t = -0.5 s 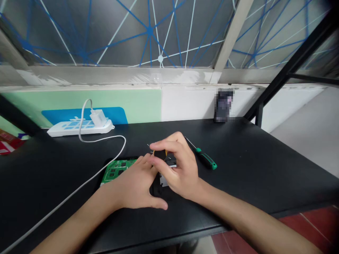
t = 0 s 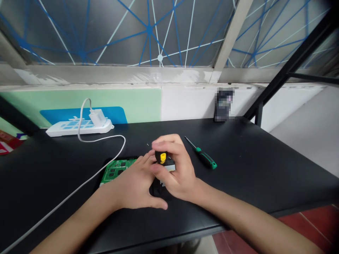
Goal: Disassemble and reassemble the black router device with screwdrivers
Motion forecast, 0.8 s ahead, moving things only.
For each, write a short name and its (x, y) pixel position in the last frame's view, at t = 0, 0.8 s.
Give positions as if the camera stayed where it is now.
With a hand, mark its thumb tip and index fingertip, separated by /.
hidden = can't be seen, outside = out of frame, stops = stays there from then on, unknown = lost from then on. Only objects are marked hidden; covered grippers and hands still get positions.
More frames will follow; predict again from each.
right hand: (152, 165)/(152, 149) (161, 164)/(151, 152)

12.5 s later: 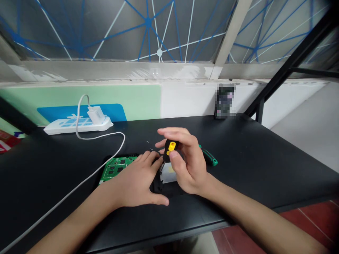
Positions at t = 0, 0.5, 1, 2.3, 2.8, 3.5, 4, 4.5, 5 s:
yellow and black screwdriver: (169, 150) (167, 148) (169, 147) (181, 130) (182, 130) (184, 134) (180, 140) (187, 156) (187, 156)
right hand: (169, 154)/(164, 136) (167, 155)/(163, 135) (164, 152)/(167, 132) (180, 126)/(190, 115) (181, 125)/(191, 115) (177, 131)/(175, 122) (177, 140)/(176, 128) (172, 149)/(172, 144) (176, 192)/(171, 164)

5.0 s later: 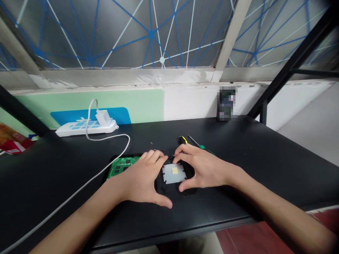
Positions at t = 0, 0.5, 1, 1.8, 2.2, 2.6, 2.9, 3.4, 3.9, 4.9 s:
silver metal plate with yellow pad: (174, 173) (174, 168) (168, 150) (170, 153) (167, 152) (167, 150) (167, 150) (167, 155) (169, 150) (169, 152)
left hand: (173, 209)/(171, 164) (172, 210)/(167, 151) (165, 163)/(163, 135) (166, 159)/(165, 143) (164, 159)/(163, 143) (164, 158)/(163, 142) (163, 157)/(162, 140) (166, 160)/(167, 143) (173, 161)/(169, 139) (170, 162)/(168, 144)
right hand: (180, 192)/(174, 164) (179, 181)/(175, 162) (171, 160)/(169, 140) (173, 163)/(172, 142) (173, 163)/(171, 140) (174, 160)/(172, 140) (173, 162)/(171, 141) (170, 170)/(167, 144) (168, 174)/(166, 141) (174, 160)/(170, 141)

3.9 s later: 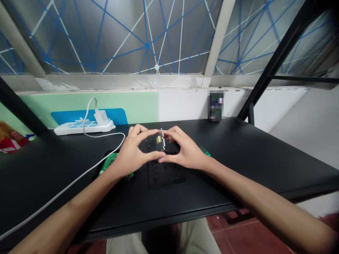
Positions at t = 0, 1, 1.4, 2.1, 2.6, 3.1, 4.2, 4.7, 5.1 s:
left hand: (165, 152)/(161, 131) (162, 153)/(160, 136) (158, 152)/(158, 137) (157, 150)/(156, 135) (156, 150)/(157, 133) (162, 153)/(162, 135) (163, 153)/(160, 134) (156, 153)/(154, 136) (157, 154)/(156, 138)
right hand: (160, 164)/(158, 134) (166, 153)/(163, 135) (167, 153)/(165, 136) (166, 152)/(164, 133) (165, 154)/(165, 133) (162, 160)/(162, 129) (162, 156)/(160, 137) (166, 155)/(163, 136) (166, 156)/(164, 137)

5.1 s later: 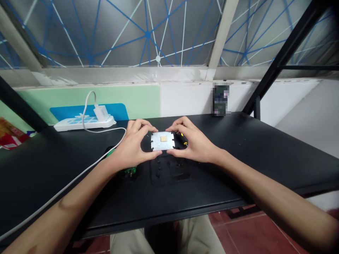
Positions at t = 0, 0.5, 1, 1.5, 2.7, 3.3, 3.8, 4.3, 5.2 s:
yellow and black screwdriver: (184, 141) (184, 141) (184, 141) (184, 141) (181, 135) (190, 119) (182, 123) (179, 125) (189, 126)
silver metal plate with yellow pad: (163, 141) (168, 158) (168, 160) (168, 160) (169, 163) stops
small dark screw: hidden hidden hidden hidden hidden (158, 142) (158, 142) (158, 142) (175, 153)
left hand: (159, 150)/(158, 134) (165, 169)/(161, 156) (169, 172)/(163, 157) (169, 170)/(163, 156) (165, 173)/(167, 164) (151, 133)/(151, 138) (152, 136)/(152, 140) (154, 139)/(153, 142) (160, 151)/(161, 149)
right hand: (169, 152)/(166, 132) (176, 168)/(171, 152) (176, 173)/(171, 154) (175, 172)/(170, 154) (177, 136)/(177, 128) (189, 117)/(190, 101) (182, 123)/(192, 111) (180, 125)/(189, 115) (193, 118)/(195, 108)

